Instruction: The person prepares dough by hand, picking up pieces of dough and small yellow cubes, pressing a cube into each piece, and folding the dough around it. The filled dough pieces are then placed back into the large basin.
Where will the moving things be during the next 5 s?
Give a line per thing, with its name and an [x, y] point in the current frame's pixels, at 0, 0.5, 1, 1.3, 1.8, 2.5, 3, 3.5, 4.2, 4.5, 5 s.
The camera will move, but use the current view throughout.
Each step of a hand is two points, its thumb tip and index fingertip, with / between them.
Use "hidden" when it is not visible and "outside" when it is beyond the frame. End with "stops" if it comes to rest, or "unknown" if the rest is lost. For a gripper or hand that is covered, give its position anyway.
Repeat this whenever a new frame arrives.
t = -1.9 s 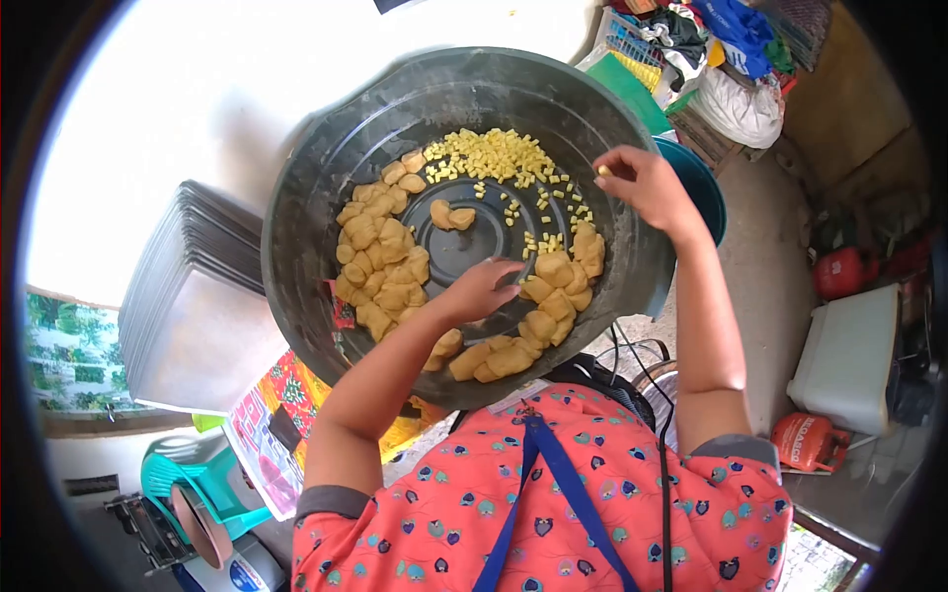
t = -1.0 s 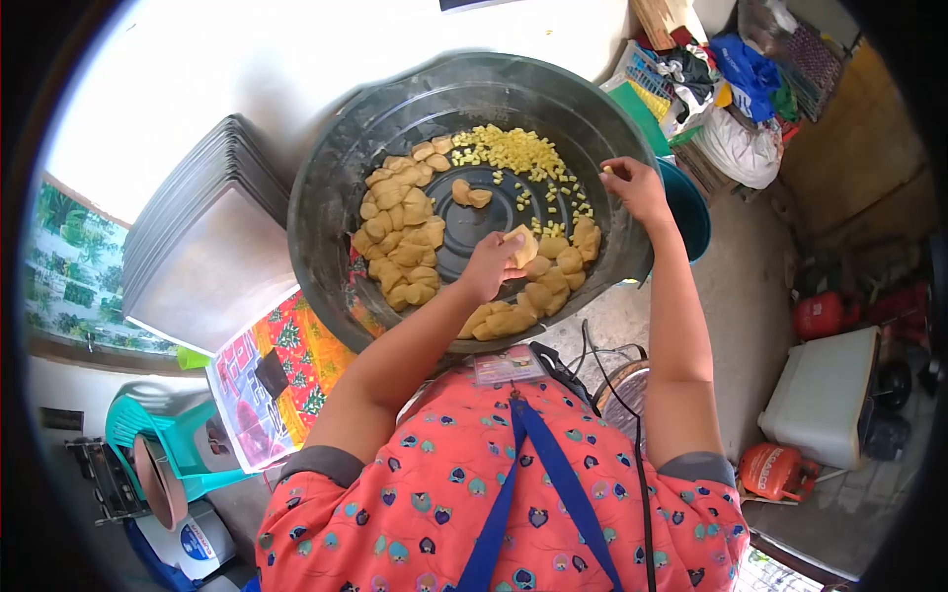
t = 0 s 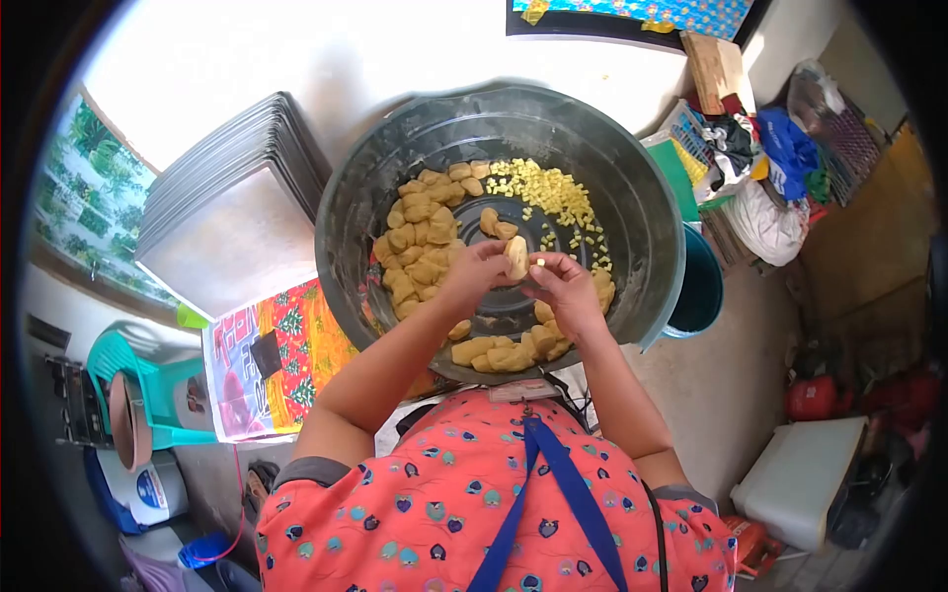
tan dough piece: [515, 259] [495, 260] [488, 262] [484, 256] [482, 262] [483, 262] [494, 264] [493, 258] [699, 249] hidden hidden
small yellow cube: [541, 262] [517, 262] [510, 255] [511, 242] hidden hidden hidden hidden hidden hidden hidden
left hand: [513, 258]/[513, 248] [500, 262]/[501, 254] [481, 264]/[493, 257] [473, 259]/[486, 252] [480, 265]/[486, 259] [476, 264]/[485, 251] [483, 266]/[491, 250] [480, 258]/[489, 245] [483, 259]/[495, 257] [466, 251]/[477, 250] [448, 250]/[459, 252]
right hand: [535, 268]/[532, 259] [507, 268]/[512, 257] [501, 257]/[508, 252] [502, 246]/[508, 236] [478, 278]/[498, 249] [492, 268]/[493, 255] [500, 267]/[503, 254] [495, 268]/[501, 256] [721, 238]/[728, 227] [581, 184]/[587, 182] [547, 232]/[544, 216]

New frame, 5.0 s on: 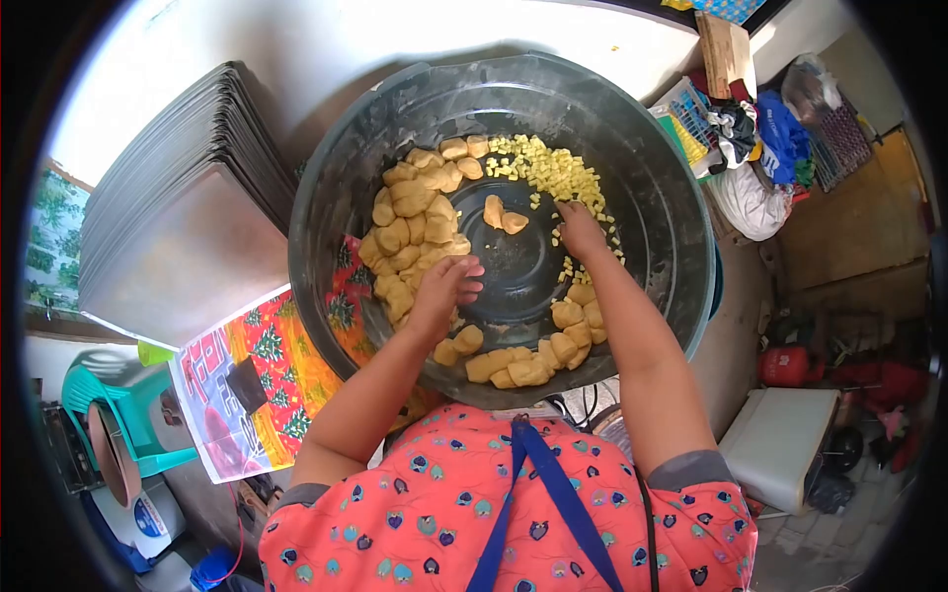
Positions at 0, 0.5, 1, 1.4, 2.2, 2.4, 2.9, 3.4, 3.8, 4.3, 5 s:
tan dough piece: [446, 352] [446, 352] [446, 352] [446, 352] [478, 300] [488, 283] [488, 283] [493, 288] [492, 289] [506, 295] [509, 299]
tan dough piece: [468, 339] [468, 339] [468, 339] [468, 339] [487, 333] [511, 304] [502, 301] stops
small yellow cube: hidden hidden hidden hidden [581, 317] [570, 315] [543, 311] [520, 302] [508, 286] hidden hidden
left hand: [464, 262]/[474, 261] [467, 267]/[475, 267] [467, 269]/[475, 269] [469, 268]/[477, 269] [486, 345]/[482, 319] [489, 279]/[495, 267] [492, 277]/[500, 266] [497, 292]/[500, 284] [495, 291]/[498, 282] [502, 291]/[513, 291] [508, 301]/[512, 287]
right hand: [561, 225]/[556, 206] [587, 221]/[588, 211] [599, 239]/[603, 220] [586, 206]/[591, 195] [585, 318]/[584, 306] [583, 318]/[584, 306] [548, 312]/[545, 301] [527, 302]/[523, 292] [511, 289]/[509, 280] [512, 303]/[515, 297] [513, 316]/[515, 291]

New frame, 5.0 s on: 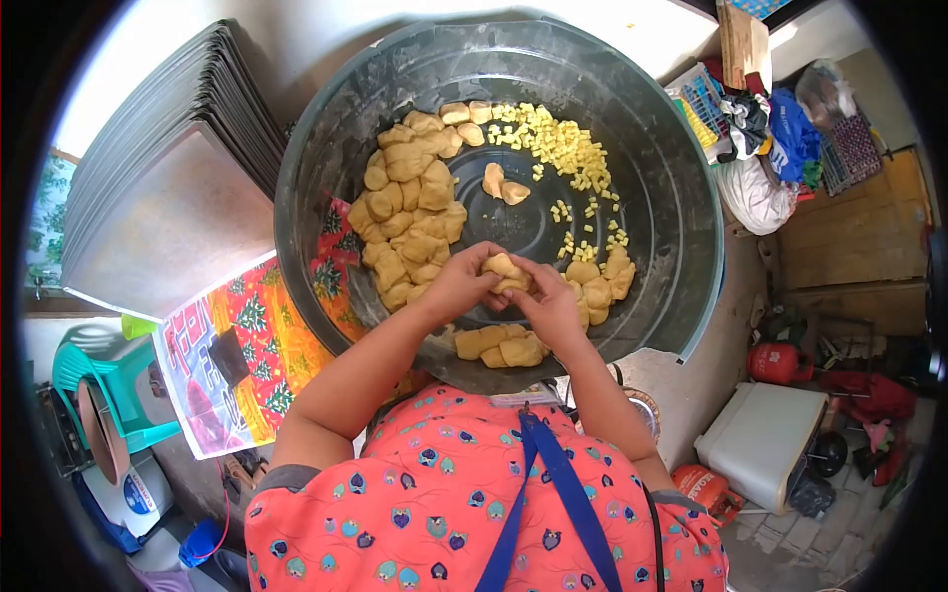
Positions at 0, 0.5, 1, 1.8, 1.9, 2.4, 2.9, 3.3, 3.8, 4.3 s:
tan dough piece: [499, 275] [499, 275] [499, 275] [499, 275] [499, 275] [491, 272] [499, 288] [487, 250] [479, 246] [493, 253]
small yellow cube: hidden hidden hidden hidden hidden hidden hidden [585, 160] [557, 196] [514, 255]
left hand: [506, 276]/[510, 261] [502, 263]/[506, 256] [511, 270]/[520, 250] [500, 306]/[513, 283] [493, 308]/[514, 287] [493, 303]/[505, 276] [498, 300]/[497, 287] [492, 248]/[487, 245] [487, 245]/[487, 251] [481, 235]/[503, 244]
right hand: [510, 291]/[514, 265] [514, 280]/[511, 261] [522, 278]/[524, 264] [723, 215]/[733, 198] [649, 204]/[655, 182] [596, 177]/[583, 162] [576, 162]/[574, 148] [579, 164]/[585, 156] [503, 248]/[498, 246] [512, 260]/[510, 249]

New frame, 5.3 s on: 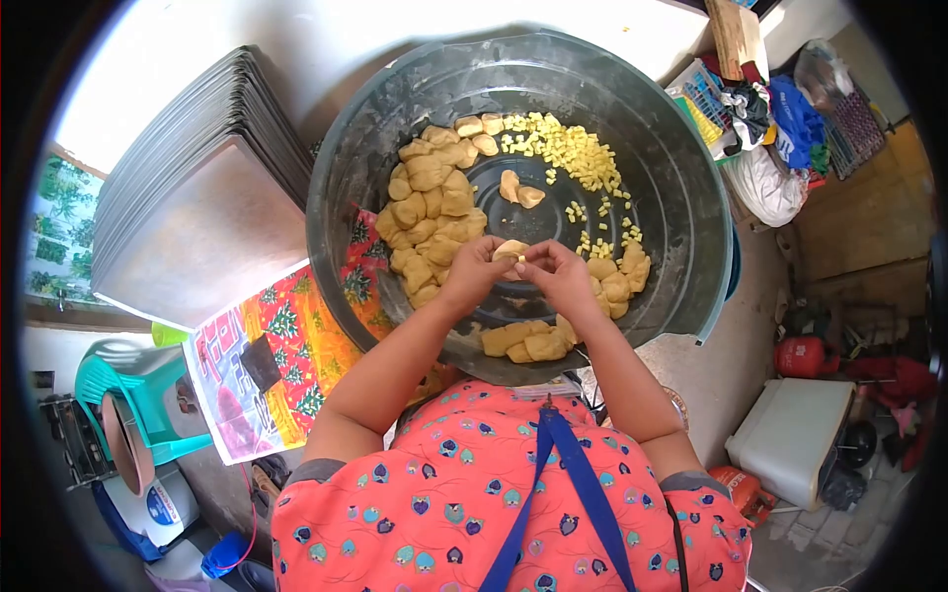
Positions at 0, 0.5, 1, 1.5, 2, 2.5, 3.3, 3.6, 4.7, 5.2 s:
tan dough piece: [510, 256] [522, 263] [511, 264] [523, 255] [532, 255] [753, 224] hidden hidden hidden hidden
tan dough piece: hidden hidden hidden [517, 333] [517, 333] [528, 310] [546, 273] [585, 247] [507, 253] [508, 260]
tan dough piece: [496, 340] [496, 340] [496, 340] [496, 340] [496, 340] [501, 314] [510, 268] [505, 252] hidden hidden
left hand: [514, 258]/[516, 251] [526, 266]/[529, 260] [515, 262]/[519, 252] [528, 261]/[528, 232] [535, 271]/[532, 241] [514, 354]/[518, 327] [515, 252]/[522, 245] [512, 249]/[513, 232] [508, 242]/[518, 247] [512, 250]/[518, 244]
right hand: [519, 267]/[527, 260] [523, 277]/[544, 260] [523, 284]/[518, 254] [536, 263]/[534, 251] [537, 262]/[537, 255] [762, 218]/[780, 208] [535, 275]/[534, 256] [577, 240]/[573, 231] [524, 252]/[519, 249] [593, 184]/[601, 181]

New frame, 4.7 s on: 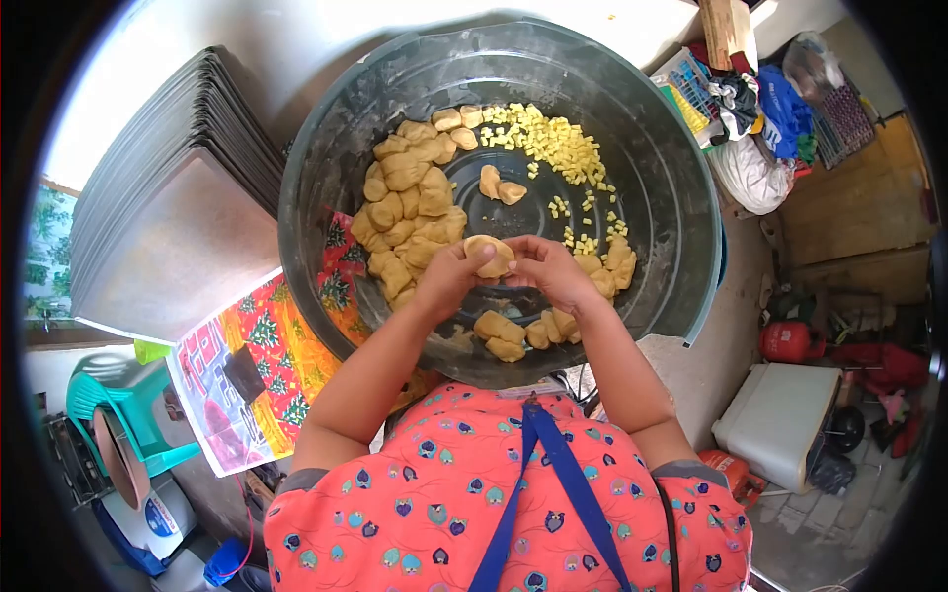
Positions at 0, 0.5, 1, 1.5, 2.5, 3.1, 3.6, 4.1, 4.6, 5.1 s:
tan dough piece: [489, 256] [490, 262] [476, 254] [486, 250] [505, 266] [510, 267] [663, 223] hidden hidden hidden
tan dough piece: [492, 324] [492, 324] [492, 324] [492, 324] [492, 324] [492, 324] [492, 324] [510, 331] [509, 313] [492, 252]
left hand: [489, 246]/[500, 250] [494, 253]/[500, 246] [466, 237]/[470, 238] [488, 248]/[493, 240] [503, 264]/[507, 254] [504, 250]/[512, 253] [500, 246]/[497, 228] [508, 328]/[521, 297] [496, 321]/[502, 306] [491, 255]/[496, 244]
right hand: [507, 256]/[502, 253] [578, 179]/[585, 175] [580, 173]/[591, 172] [495, 261]/[505, 246] [512, 273]/[513, 264] [520, 270]/[514, 251] [684, 237]/[691, 225] [627, 186]/[628, 175] [592, 248]/[598, 238] [588, 231]/[593, 225]

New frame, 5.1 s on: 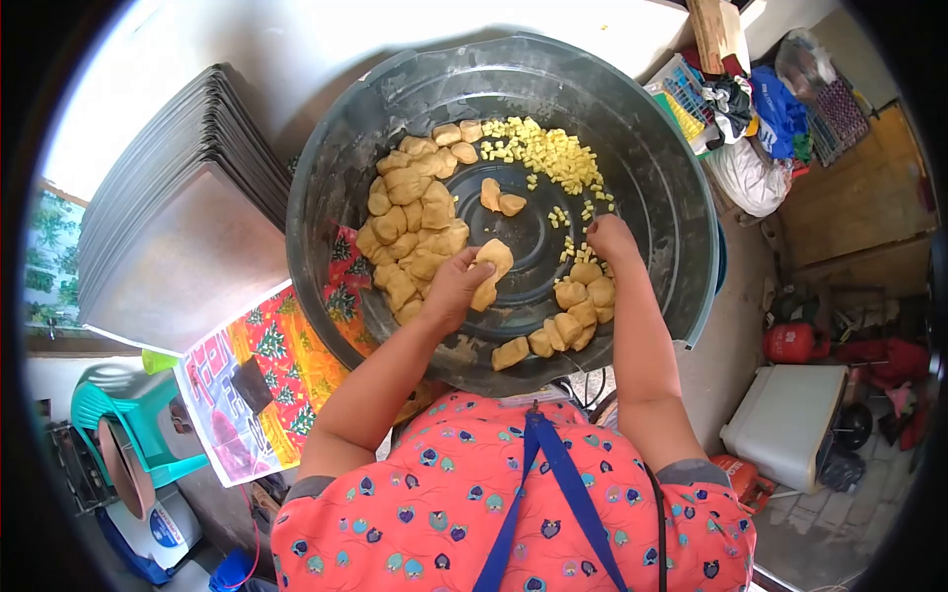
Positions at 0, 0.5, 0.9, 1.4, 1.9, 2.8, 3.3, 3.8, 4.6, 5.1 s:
tan dough piece: [493, 262] [498, 266] [496, 274] [479, 306] [499, 273] [494, 270] [507, 276] [512, 272] [747, 210] hidden
small tan dough piece: [483, 296] [490, 302] [481, 310] [534, 264] hidden hidden hidden hidden [533, 289] [533, 289]
left hand: [493, 265]/[497, 255] [496, 265]/[506, 270] [499, 273]/[504, 281] [506, 281]/[515, 266] [504, 273]/[509, 271] [495, 270]/[504, 265] [504, 275]/[511, 262] [502, 269]/[508, 253] [520, 284]/[509, 243] [506, 285]/[502, 266]
right hand: [588, 239]/[592, 234] [586, 239]/[582, 227] [510, 294]/[492, 265] [547, 276]/[543, 256] [519, 296]/[516, 271] [508, 284]/[505, 264] [506, 299]/[505, 257] [519, 277]/[519, 259] [747, 225]/[755, 205] [562, 242]/[576, 235]

